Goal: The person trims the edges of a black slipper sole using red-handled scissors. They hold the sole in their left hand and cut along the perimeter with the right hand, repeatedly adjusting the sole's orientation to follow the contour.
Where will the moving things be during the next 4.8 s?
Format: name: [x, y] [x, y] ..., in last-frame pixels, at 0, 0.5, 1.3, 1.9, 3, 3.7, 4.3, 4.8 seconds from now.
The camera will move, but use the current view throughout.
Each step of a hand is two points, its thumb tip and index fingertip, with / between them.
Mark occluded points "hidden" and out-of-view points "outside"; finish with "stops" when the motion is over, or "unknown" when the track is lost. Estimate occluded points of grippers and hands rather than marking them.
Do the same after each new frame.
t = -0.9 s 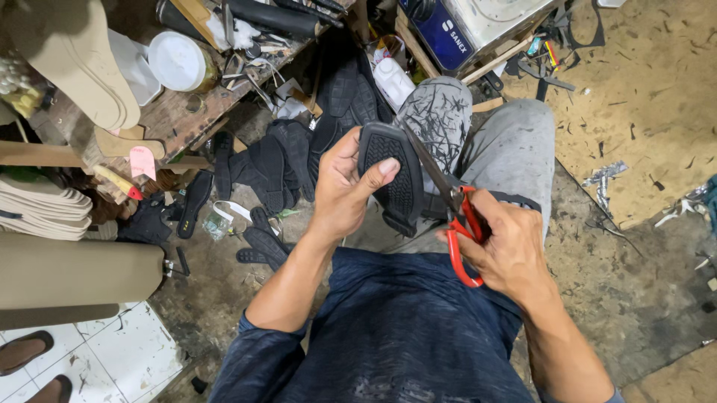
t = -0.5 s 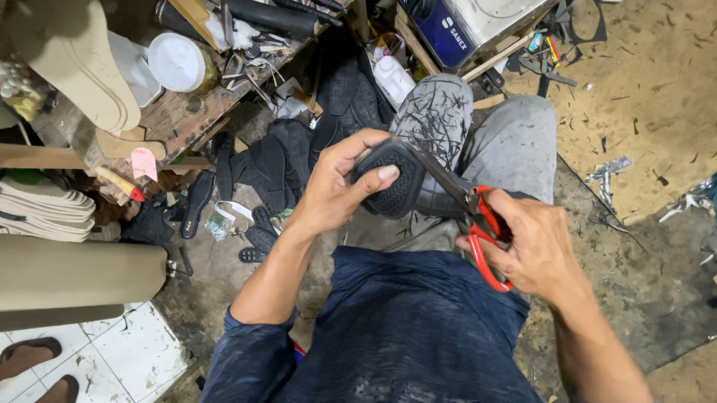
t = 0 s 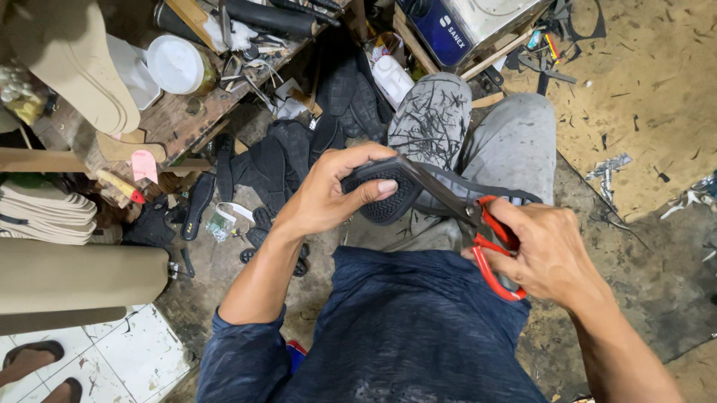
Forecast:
black slipper sole: [384, 190] [385, 195] [355, 112] [358, 121] [365, 118] [365, 123] [364, 121] [367, 115]
red-handled scissors: [473, 219] [477, 222] [456, 229] [445, 207] [457, 221] [443, 214] [450, 221] [459, 205]
left hand: [393, 188]/[398, 164] [394, 194]/[399, 174] [373, 136]/[364, 106] [391, 159]/[372, 125] [393, 177]/[370, 124] [379, 161]/[362, 115] [378, 167]/[363, 118] [389, 171]/[361, 96]
right hand: [468, 252]/[494, 219] [476, 247]/[506, 230] [448, 251]/[453, 231] [429, 231]/[462, 218] [445, 237]/[472, 231] [431, 238]/[457, 220] [437, 240]/[460, 222] [448, 230]/[471, 229]

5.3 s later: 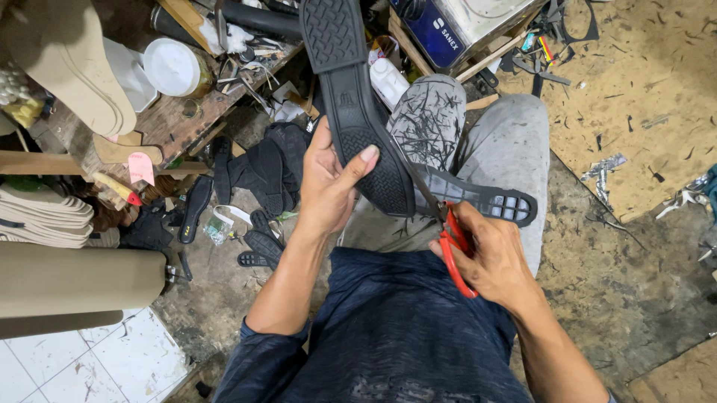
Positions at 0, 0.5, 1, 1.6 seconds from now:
red-handled scissors: [441, 222] [446, 222] [493, 189] [455, 191]
left hand: [373, 152]/[357, 109] [378, 160]/[366, 117] [356, 139]/[349, 101] [355, 145]/[337, 110]
right hand: [435, 244]/[454, 225] [437, 243]/[454, 227] [445, 220]/[464, 204] [442, 204]/[445, 209]

